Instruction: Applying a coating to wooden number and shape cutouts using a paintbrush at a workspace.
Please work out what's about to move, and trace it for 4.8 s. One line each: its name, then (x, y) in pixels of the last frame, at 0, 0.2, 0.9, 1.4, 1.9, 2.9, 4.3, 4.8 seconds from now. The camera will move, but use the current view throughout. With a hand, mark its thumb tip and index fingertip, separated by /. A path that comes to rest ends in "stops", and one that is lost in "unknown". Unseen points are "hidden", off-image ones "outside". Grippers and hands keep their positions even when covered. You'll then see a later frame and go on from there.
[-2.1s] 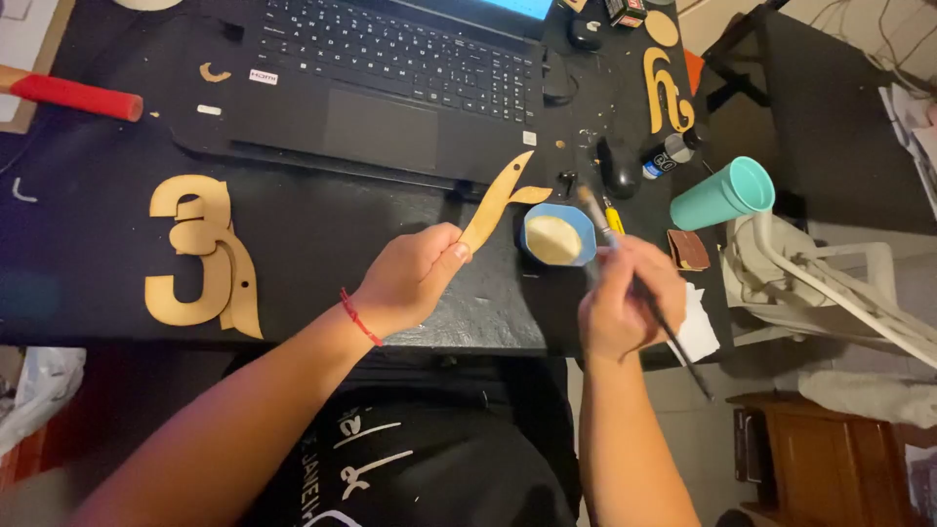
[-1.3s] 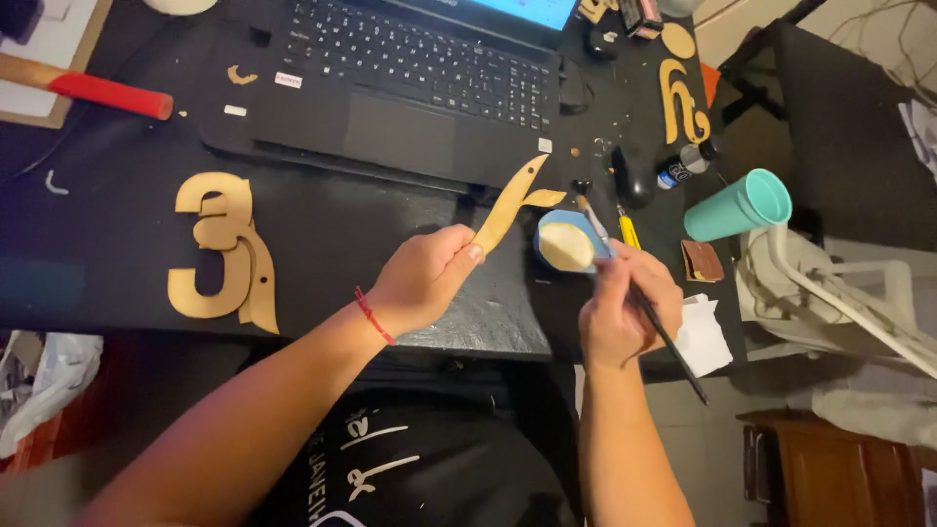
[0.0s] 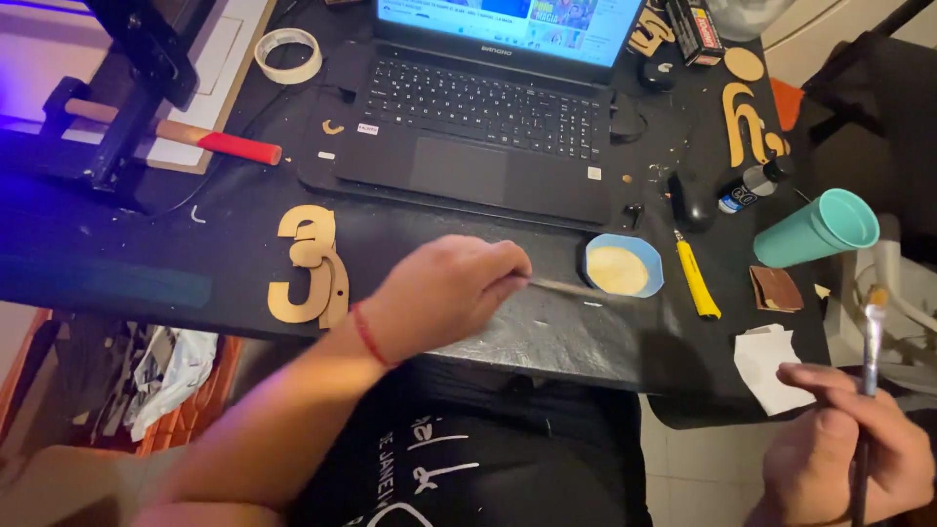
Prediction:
black-handled paintbrush: (864, 425) (801, 370) (684, 336) (706, 315) (686, 307) (726, 262) (601, 350) (619, 363)
branched leaf-shaped wooden cutout: (559, 287) (565, 330) (592, 342) (609, 325) (594, 316) (522, 310) (506, 307) (505, 312)
left hand: (523, 283)/(517, 279) (533, 281)/(535, 294) (586, 303)/(557, 305) (594, 335)/(585, 325) (581, 336)/(586, 311) (515, 313)/(529, 311) (499, 298)/(523, 306) (492, 299)/(521, 310)
right hand: (838, 405)/(832, 389) (737, 352)/(752, 342) (600, 318)/(653, 309) (634, 303)/(684, 295) (614, 292)/(666, 289) (697, 265)/(691, 260) (553, 316)/(558, 313) (553, 332)/(562, 332)

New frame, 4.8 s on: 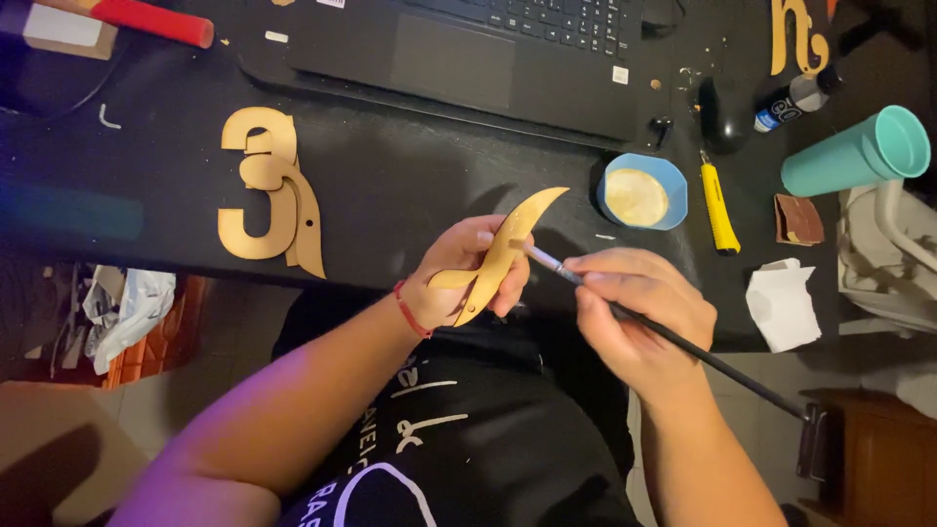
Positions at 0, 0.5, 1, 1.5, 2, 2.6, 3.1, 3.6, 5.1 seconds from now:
black-handled paintbrush: (651, 325) (670, 308) (673, 300) (654, 298) (637, 326) (669, 309) (664, 312) (696, 308) (631, 357)
left hand: (490, 235)/(524, 248) (495, 244)/(526, 257) (496, 244)/(526, 258) (494, 242)/(524, 259) (496, 241)/(527, 256) (490, 245)/(516, 263) (492, 248)/(516, 265) (493, 244)/(519, 264) (500, 245)/(528, 256)
right hand: (571, 285)/(582, 285) (599, 266)/(609, 266) (599, 253)/(614, 257) (581, 262)/(600, 260) (563, 290)/(576, 290) (610, 262)/(626, 266) (616, 265)/(633, 274) (651, 259)/(669, 264) (587, 314)/(595, 312)

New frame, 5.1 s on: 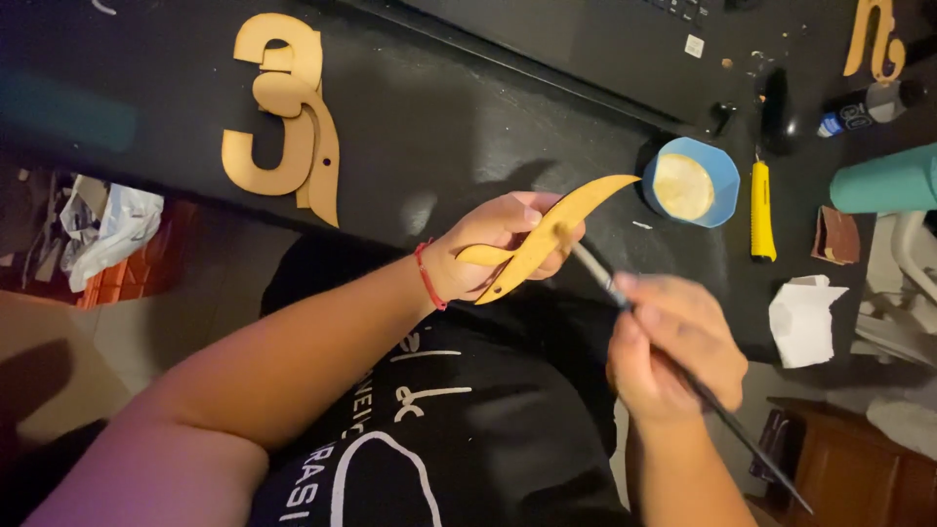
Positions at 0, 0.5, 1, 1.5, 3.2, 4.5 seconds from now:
black-handled paintbrush: (674, 366) (661, 368) (647, 371) (624, 410) (817, 509) outside
branched leaf-shaped wooden cutout: (548, 234) (537, 231) (544, 231) (539, 228) (557, 224) (902, 408)
left hand: (542, 222)/(569, 237) (530, 208)/(561, 232) (534, 222)/(565, 237) (534, 220)/(552, 237) (555, 212)/(567, 213) (844, 395)/(797, 420)
right hand: (628, 311)/(641, 311) (602, 322)/(610, 329) (592, 318)/(608, 316) (564, 360)/(575, 358) (779, 480)/(782, 467) (925, 449)/outside

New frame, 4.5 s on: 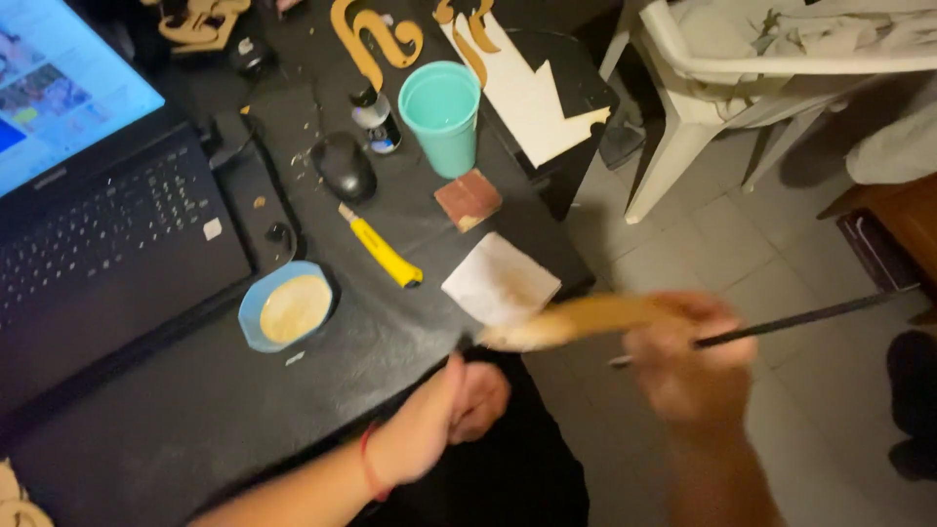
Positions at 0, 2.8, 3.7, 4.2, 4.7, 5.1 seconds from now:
black-handled paintbrush: (761, 328) hidden (338, 382) (338, 382) (343, 378) (326, 389)
curled wooden cutout with round end: outside outside outside outside (87, 492) (55, 456)
left hand: (481, 384)/(490, 427) outside outside outside outside (20, 518)/(14, 508)

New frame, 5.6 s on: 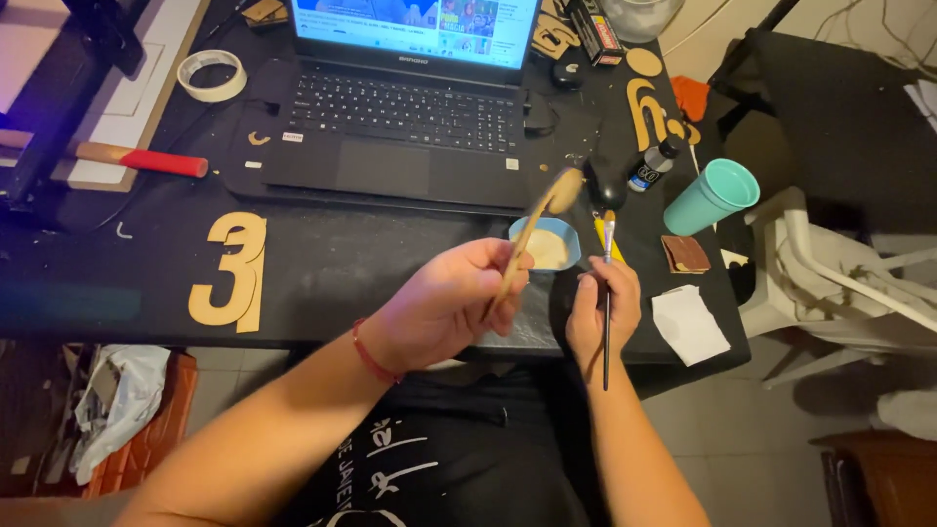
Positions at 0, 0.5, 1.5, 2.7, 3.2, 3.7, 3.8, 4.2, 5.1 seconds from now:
black-handled paintbrush: (606, 300) (613, 316) (642, 233) (648, 248) (555, 304) (555, 307) (561, 298) (555, 304) (562, 315)
curled wooden cutout with round end: (524, 243) (453, 292) (455, 276) (442, 217) (451, 219) (452, 223) stops
left hand: (504, 276)/(524, 268) (437, 291)/(450, 269) (451, 281)/(429, 265) (455, 175)/(480, 205) (451, 175)/(481, 198) (455, 177)/(483, 203) (456, 178)/(482, 206) stops
right hand: (590, 274)/(595, 262) (593, 279)/(591, 271) (608, 234)/(605, 230) (619, 245)/(622, 251) (519, 286)/(523, 282) (513, 288)/(520, 285) (518, 282)/(525, 279) (509, 285)/(517, 284) (516, 300)/(524, 297)

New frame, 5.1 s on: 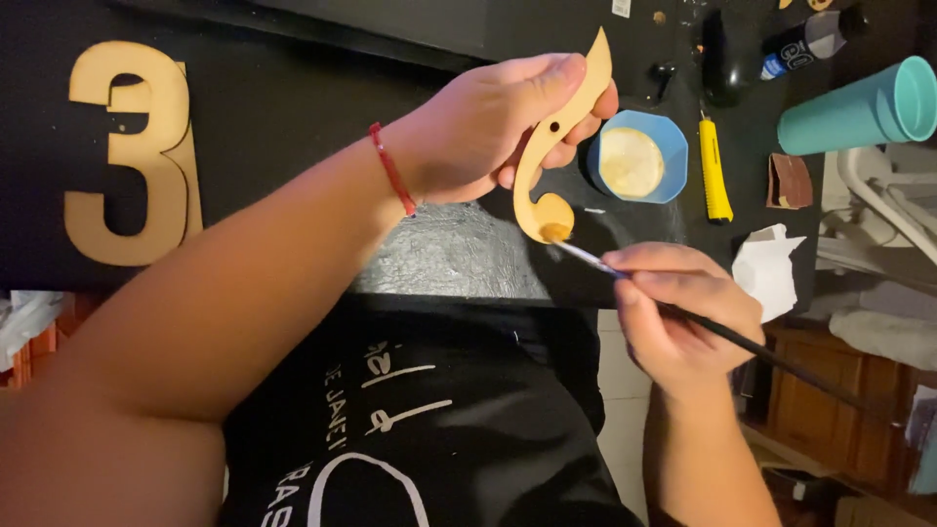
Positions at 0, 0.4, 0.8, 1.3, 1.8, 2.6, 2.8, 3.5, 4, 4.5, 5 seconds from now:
black-handled paintbrush: (710, 325) (699, 313) (718, 314) (693, 315) (728, 322) (694, 314) (695, 287) (700, 304) (710, 301) (762, 266) (741, 278)
curled wooden cutout with round end: (540, 143) (540, 141) (542, 146) (545, 145) (541, 147) (538, 160) (542, 167) (546, 173) stops
left hand: (579, 59)/(609, 118) (580, 59)/(608, 122) (578, 61)/(610, 124) (584, 66)/(613, 127) (580, 67)/(608, 130) (579, 85)/(609, 148) (583, 96)/(616, 153) (586, 103)/(611, 156) (591, 97)/(630, 144) (589, 96)/(634, 137) (587, 94)/(631, 130)
right hand: (626, 278)/(643, 278) (620, 270)/(640, 272) (631, 268)/(653, 270) (612, 275)/(631, 273) (647, 277)/(669, 279) (613, 276)/(635, 274) (599, 243)/(625, 242) (624, 262)/(649, 254) (629, 244)/(655, 247) (673, 204)/(704, 205) (661, 217)/(674, 216)

